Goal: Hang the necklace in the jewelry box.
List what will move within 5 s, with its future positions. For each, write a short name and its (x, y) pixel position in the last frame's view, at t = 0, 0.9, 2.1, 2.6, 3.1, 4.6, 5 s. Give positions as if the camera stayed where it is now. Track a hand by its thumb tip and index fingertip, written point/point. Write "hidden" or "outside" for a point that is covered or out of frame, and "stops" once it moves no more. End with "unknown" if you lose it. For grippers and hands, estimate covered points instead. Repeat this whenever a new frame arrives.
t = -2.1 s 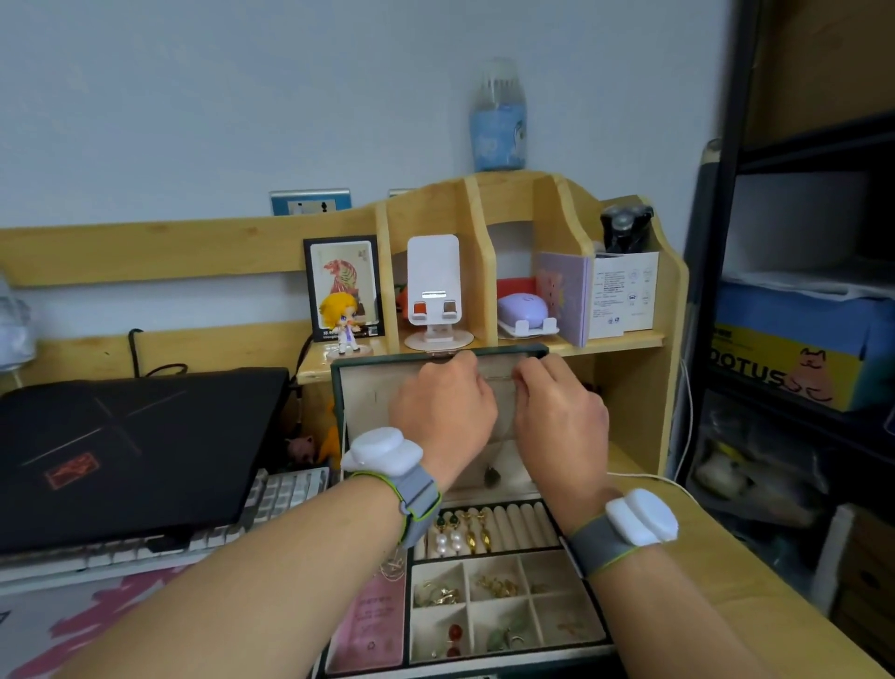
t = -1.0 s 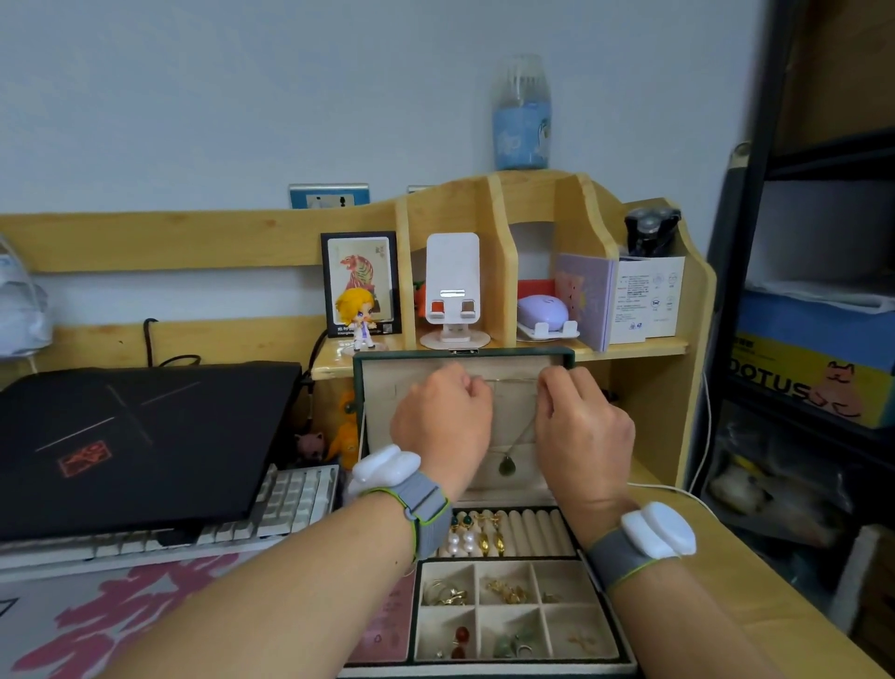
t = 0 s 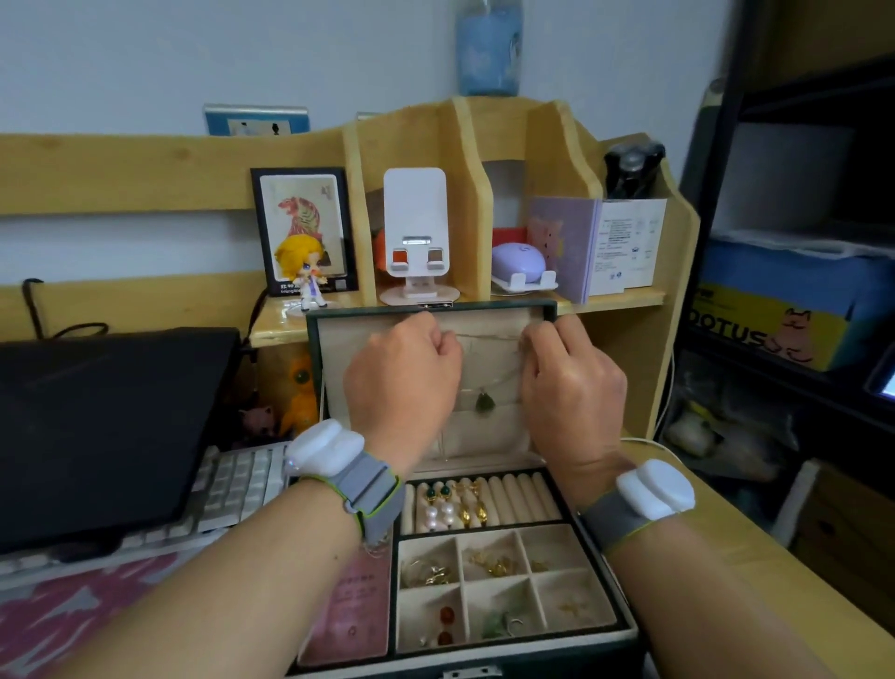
gold necklace with green pendant: (485, 372) (484, 361) (471, 395) (511, 370) (527, 359) (530, 343) (515, 358)
left hand: (444, 327)/(431, 362) (462, 337)/(439, 358) (545, 325)/(525, 343) (549, 256)/(553, 255) (515, 198)/(529, 204) (536, 207)/(550, 243) (523, 255)/(537, 284)
right hand: (548, 349)/(539, 353) (544, 345)/(535, 347) (529, 355)/(525, 348) (536, 335)/(540, 334) (533, 308)/(518, 316) (550, 396)/(523, 384) (521, 388)/(511, 386)

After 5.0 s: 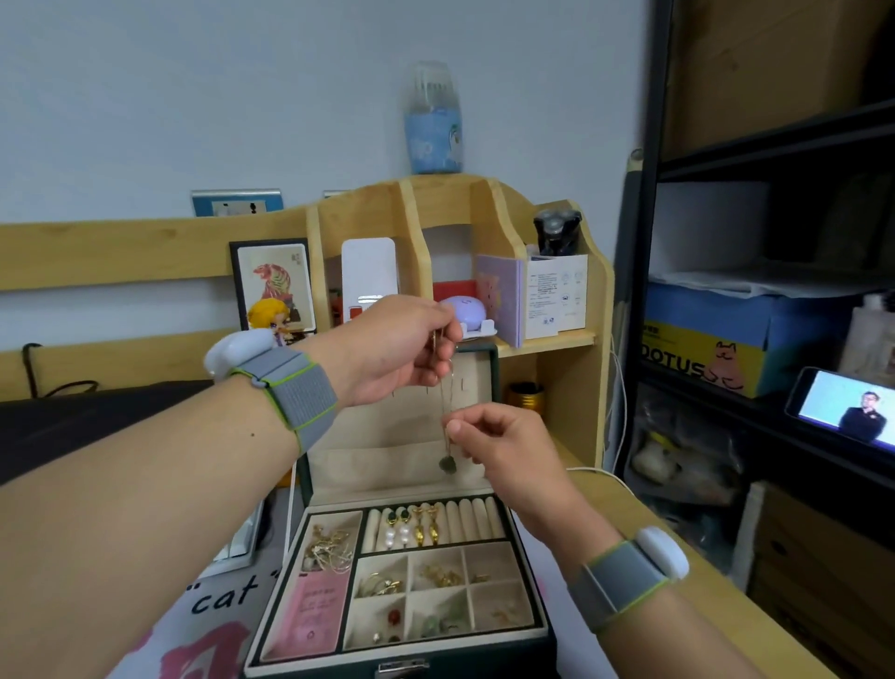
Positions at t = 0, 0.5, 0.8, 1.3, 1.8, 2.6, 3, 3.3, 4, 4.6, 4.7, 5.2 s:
gold necklace with green pendant: (446, 399) (470, 407) (463, 409) (462, 422) (461, 434) (444, 403) (458, 377) (446, 368) (452, 362) (453, 350) (456, 351) (443, 361)
left hand: (448, 313)/(458, 336) (437, 382)/(440, 399) (436, 390)/(436, 403) (443, 375)/(443, 392) (448, 385)/(442, 405) (426, 363)/(430, 403) (436, 286)/(452, 314) (442, 270)/(449, 301) (443, 311)/(440, 296) (443, 250)/(448, 277) (442, 253)/(446, 279) (420, 330)/(428, 349)
right hand: (453, 425)/(446, 424) (485, 382)/(491, 382) (480, 381)/(487, 387) (486, 389)/(480, 378) (490, 405)/(480, 389) (471, 362)/(476, 371) (501, 325)/(497, 334) (489, 334)/(479, 335) (454, 244)/(461, 270) (455, 308)/(435, 281) (454, 319)/(452, 301) (427, 272)/(437, 297)

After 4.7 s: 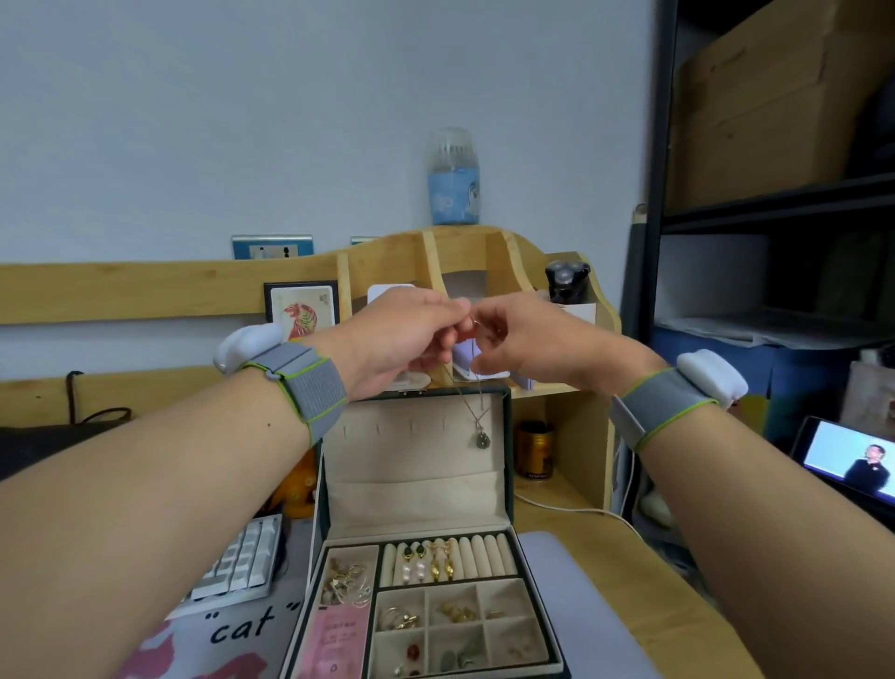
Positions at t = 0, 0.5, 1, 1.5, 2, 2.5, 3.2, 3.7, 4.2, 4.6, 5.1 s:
gold necklace with green pendant: (475, 395) (463, 403) (461, 431) (457, 427) (461, 427) (465, 427) (467, 420) (465, 416) (460, 419) (460, 419) (459, 441)
left hand: (465, 305)/(468, 329) (442, 373)/(449, 391) (441, 418)/(446, 427) (440, 440)/(432, 431) (462, 466)/(463, 464) (452, 481)/(455, 455) (468, 475)/(463, 466) (459, 444)/(461, 428) (449, 422)/(455, 422) (443, 428)/(443, 436) (440, 422)/(437, 438)
right hand: (474, 365)/(473, 349) (451, 321)/(459, 344) (422, 359)/(440, 372) (445, 349)/(453, 364) (430, 356)/(439, 369) (437, 351)/(446, 363) (443, 331)/(450, 346) (447, 325)/(447, 341) (441, 322)/(444, 336) (453, 337)/(456, 348) (452, 382)/(455, 391)

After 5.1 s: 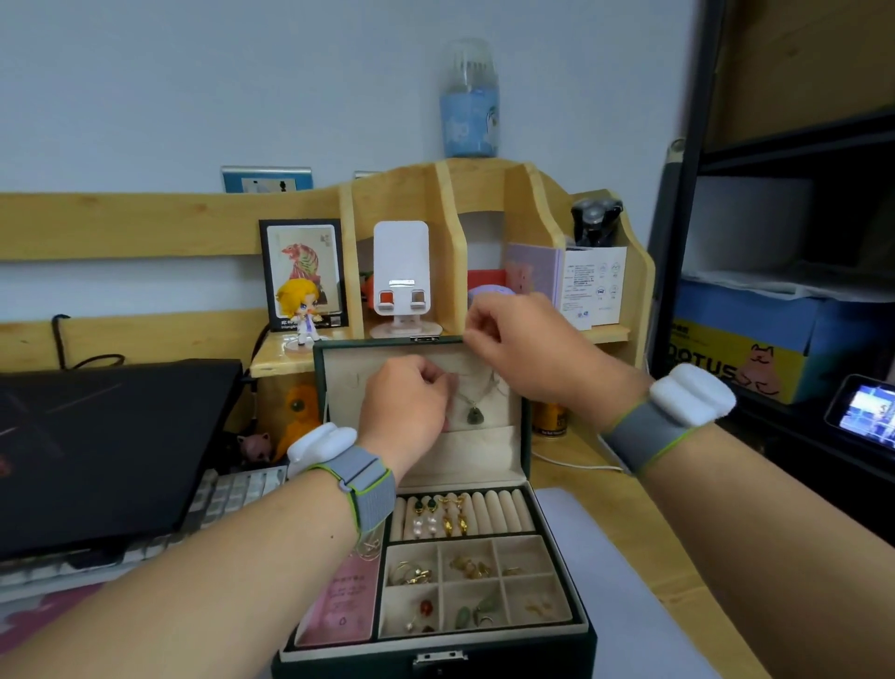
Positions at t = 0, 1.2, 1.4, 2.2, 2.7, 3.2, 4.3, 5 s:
left hand: (453, 372)/(450, 389) (447, 359)/(446, 376) (448, 366)/(448, 382) (460, 368)/(473, 361) (480, 319)/(491, 330) (462, 286)/(479, 296) (486, 289)/(511, 291) (484, 305)/(505, 306)
right hand: (469, 326)/(472, 337) (486, 366)/(492, 390) (485, 375)/(490, 396) (477, 287)/(474, 333) (530, 319)/(519, 343) (466, 419)/(483, 421) (465, 418)/(488, 431) (486, 429)/(484, 432)

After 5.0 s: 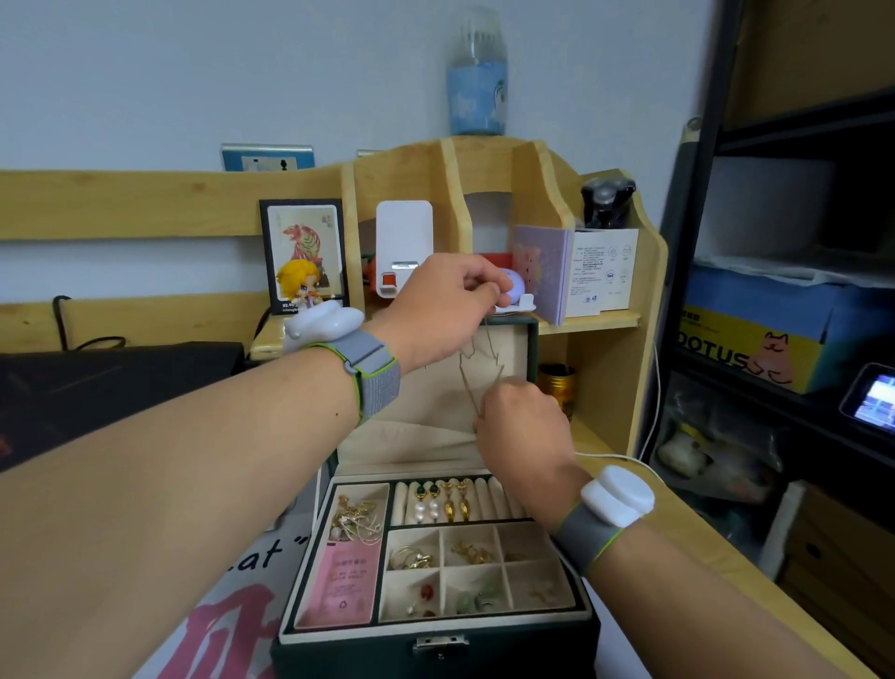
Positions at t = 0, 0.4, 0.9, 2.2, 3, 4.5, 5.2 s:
gold necklace with green pendant: (480, 361) (479, 359) (481, 360) (484, 398) (484, 398) (480, 382) (480, 381)
left hand: (489, 287)/(511, 288) (486, 289)/(513, 288) (489, 289)/(513, 288) (457, 423)/(475, 390) (472, 399)/(483, 401) (450, 337)/(449, 359) (447, 345)/(449, 364)
right hand: (489, 415)/(488, 418) (483, 397)/(491, 404) (503, 414)/(490, 415) (501, 386)/(493, 401) (530, 377)/(524, 361) (526, 356)/(533, 373) (524, 353)/(525, 368)

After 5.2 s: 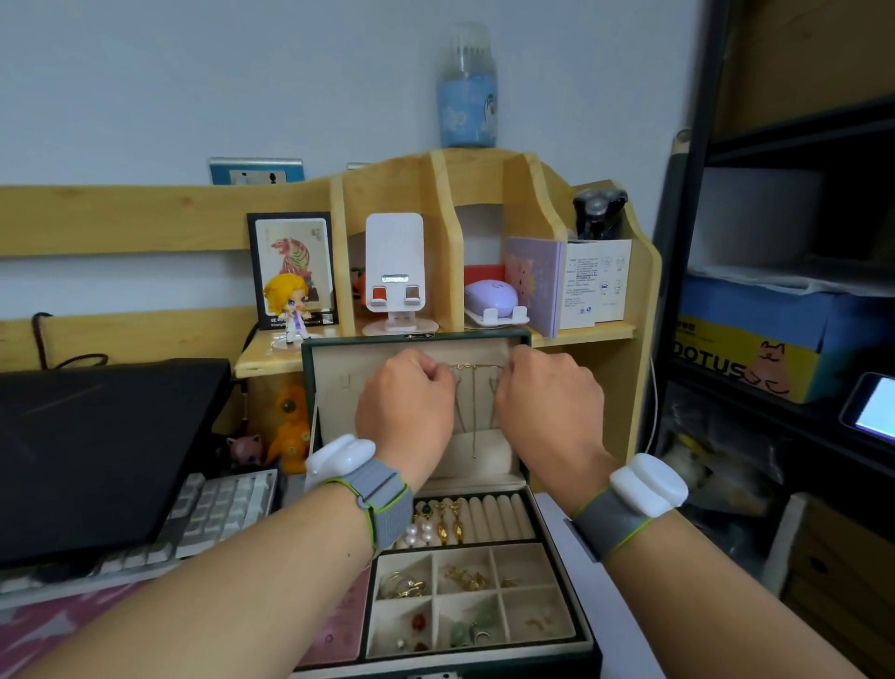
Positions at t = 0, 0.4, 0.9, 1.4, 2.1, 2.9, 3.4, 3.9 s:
gold necklace with green pendant: (474, 396) (475, 397) (477, 399) (477, 402) (469, 400) (468, 400) (447, 413) (447, 413)
left hand: (439, 360)/(441, 379) (441, 354)/(442, 369) (444, 363)/(444, 380) (445, 372)/(443, 393) (443, 455)/(449, 447) (408, 434)/(427, 427) outside outside
right hand: (519, 367)/(520, 382) (516, 368)/(517, 382) (518, 377)/(516, 388) (517, 382)/(516, 397) (470, 398)/(474, 418) (471, 407)/(487, 440) outside/(13, 657) outside

